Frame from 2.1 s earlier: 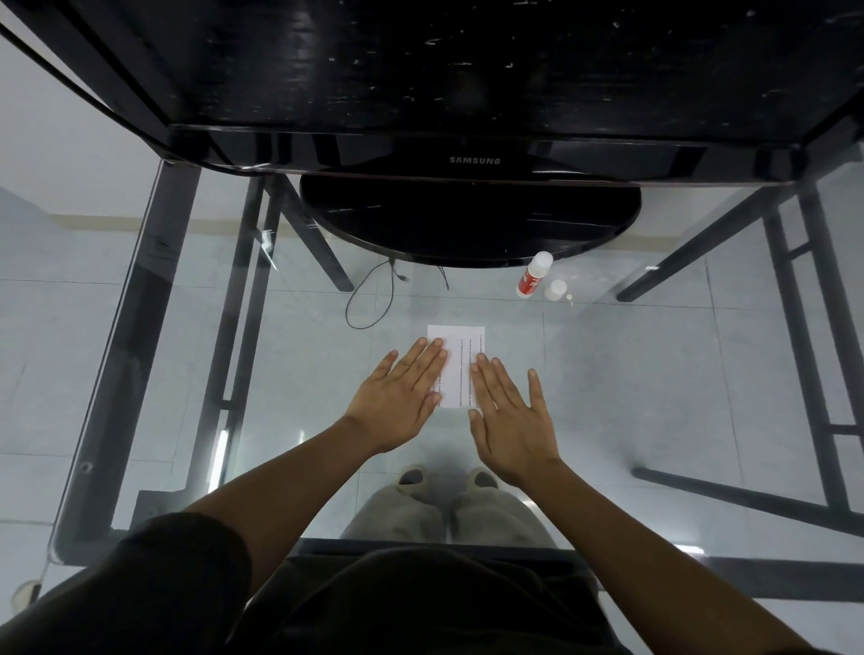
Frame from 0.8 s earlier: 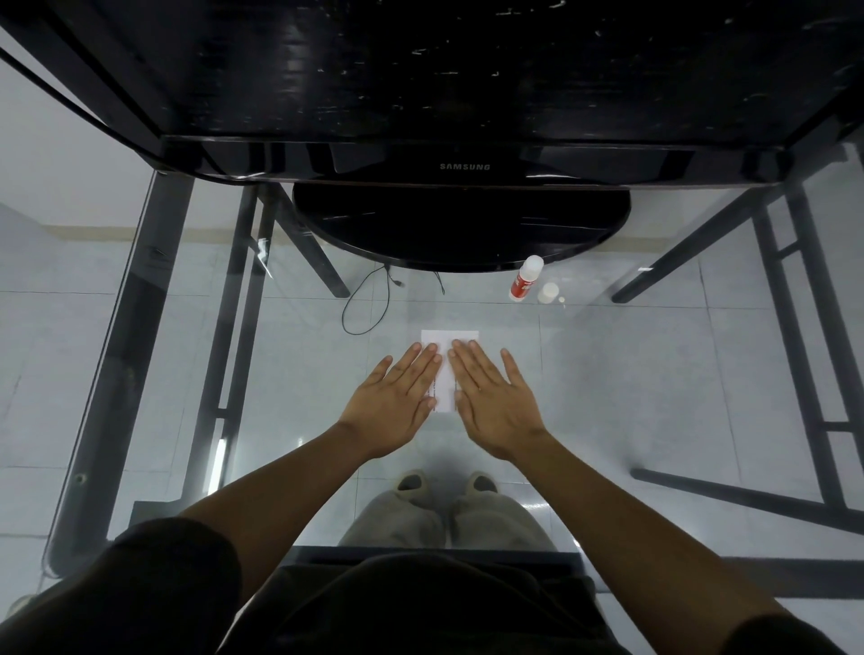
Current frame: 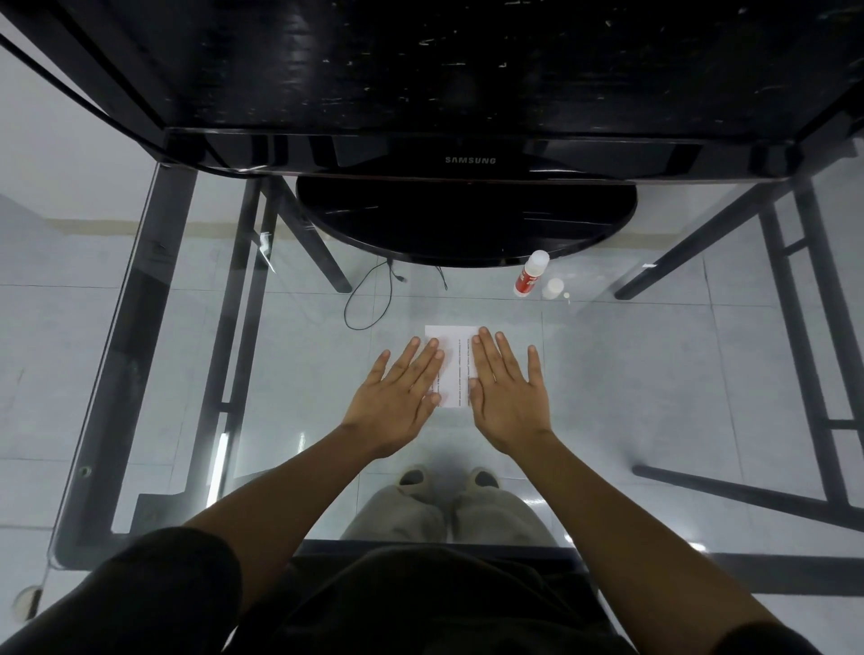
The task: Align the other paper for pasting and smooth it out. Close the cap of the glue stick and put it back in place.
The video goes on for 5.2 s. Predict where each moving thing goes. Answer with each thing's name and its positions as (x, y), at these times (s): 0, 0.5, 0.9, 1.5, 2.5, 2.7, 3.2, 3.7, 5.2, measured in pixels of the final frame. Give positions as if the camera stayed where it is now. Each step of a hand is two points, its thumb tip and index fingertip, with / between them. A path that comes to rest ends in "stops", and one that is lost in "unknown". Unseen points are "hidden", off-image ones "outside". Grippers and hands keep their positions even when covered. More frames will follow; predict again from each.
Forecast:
red and white glue stick: (531, 273) (531, 273) (531, 273) (531, 273) (531, 273) (531, 273) (532, 271) (535, 257) (513, 255)
left hand: (438, 394)/(437, 348) (441, 416)/(443, 364) (434, 391)/(442, 343) (447, 385)/(454, 341) (499, 320)/(481, 283) (525, 299)/(503, 269) (537, 281)/(517, 266) (531, 270)/(523, 254) (458, 260)/(475, 267)
right hand: (468, 378)/(479, 333) (467, 378)/(478, 332) (467, 378)/(478, 332) (467, 378)/(478, 333) (542, 354)/(570, 318) (558, 362)/(587, 329) (553, 364)/(585, 333) (574, 321)/(591, 303) (535, 237)/(504, 250)

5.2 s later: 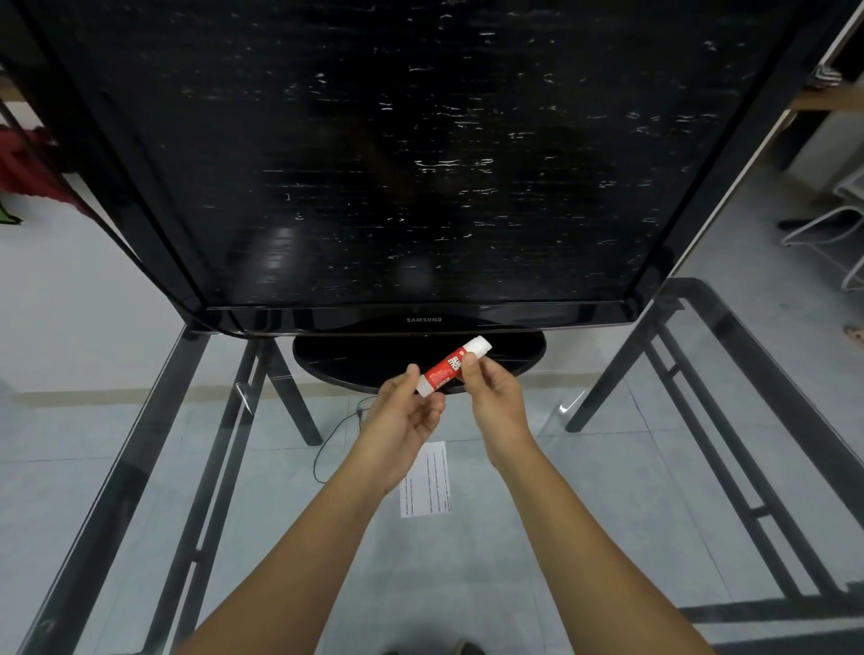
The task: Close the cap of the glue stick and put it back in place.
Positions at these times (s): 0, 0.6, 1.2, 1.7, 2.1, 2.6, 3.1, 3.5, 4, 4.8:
red and white glue stick: (452, 366) (447, 359) (448, 365) (446, 367) (454, 369) (441, 365) (426, 369) (427, 370) (443, 374) (453, 382)
left hand: (418, 372)/(430, 378) (416, 369)/(432, 386) (414, 365)/(439, 405) (417, 373)/(433, 408) (452, 391)/(433, 370) (439, 393)/(417, 366) (423, 396)/(402, 372) (426, 398)/(409, 373) (435, 405)/(421, 376) (444, 414)/(431, 386)
right hand: (463, 354)/(447, 365) (458, 345)/(442, 356) (462, 348)/(446, 355) (461, 352)/(446, 361) (466, 353)/(455, 359) (486, 389)/(493, 369) (497, 411)/(492, 394) (480, 360)/(482, 339) (479, 353)/(477, 335) (468, 366)/(463, 364)

